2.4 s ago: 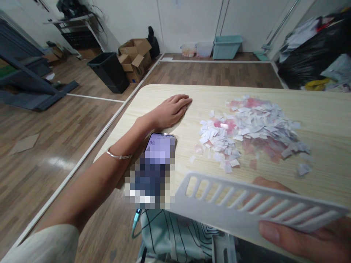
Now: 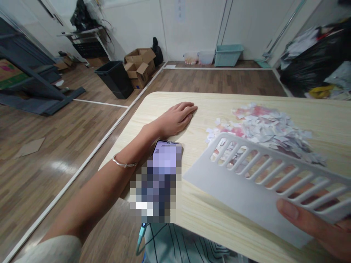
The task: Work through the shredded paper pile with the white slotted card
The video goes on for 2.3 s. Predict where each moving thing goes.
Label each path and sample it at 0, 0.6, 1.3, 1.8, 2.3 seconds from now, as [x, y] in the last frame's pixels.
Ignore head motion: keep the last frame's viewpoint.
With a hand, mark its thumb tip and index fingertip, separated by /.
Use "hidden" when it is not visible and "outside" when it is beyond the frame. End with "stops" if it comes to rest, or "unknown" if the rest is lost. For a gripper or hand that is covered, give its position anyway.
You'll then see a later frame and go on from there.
white slotted card: [266, 188] [274, 185] [265, 184] [284, 185] [326, 186]
left hand: [190, 116]/[198, 110] [190, 116]/[198, 109] [190, 116]/[197, 109] [178, 129]/[189, 123] [191, 114]/[198, 110]
right hand: [264, 197]/[248, 181] [242, 175]/[222, 133] [265, 201]/[253, 209] unknown

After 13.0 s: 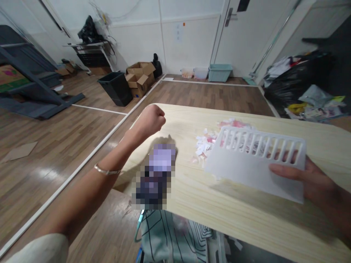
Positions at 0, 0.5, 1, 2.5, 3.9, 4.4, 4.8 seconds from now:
white slotted card: [256, 161] [245, 162] [244, 161] [242, 161] hidden [226, 195] [230, 186]
left hand: [162, 125]/[155, 124] [167, 120]/[162, 119] [169, 119]/[162, 124] stops
right hand: [257, 164]/[260, 157] [239, 166]/[246, 164] [239, 163]/[243, 159] [242, 178]/[229, 159] unknown

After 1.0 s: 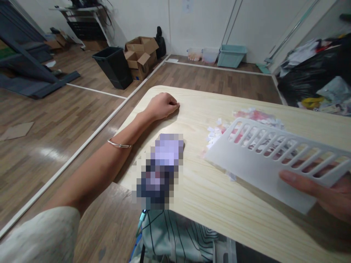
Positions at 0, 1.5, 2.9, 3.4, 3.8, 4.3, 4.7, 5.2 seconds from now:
white slotted card: [272, 162] [269, 162] hidden [247, 201] [252, 192] [259, 180] [280, 153] [272, 179]
right hand: [268, 165]/[266, 158] [267, 183]/[250, 157] unknown

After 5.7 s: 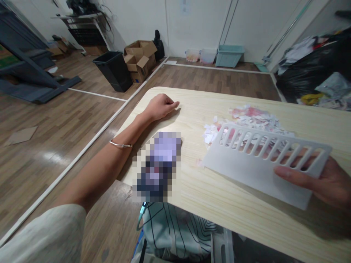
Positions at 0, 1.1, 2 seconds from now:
white slotted card: [264, 162] hidden [302, 162]

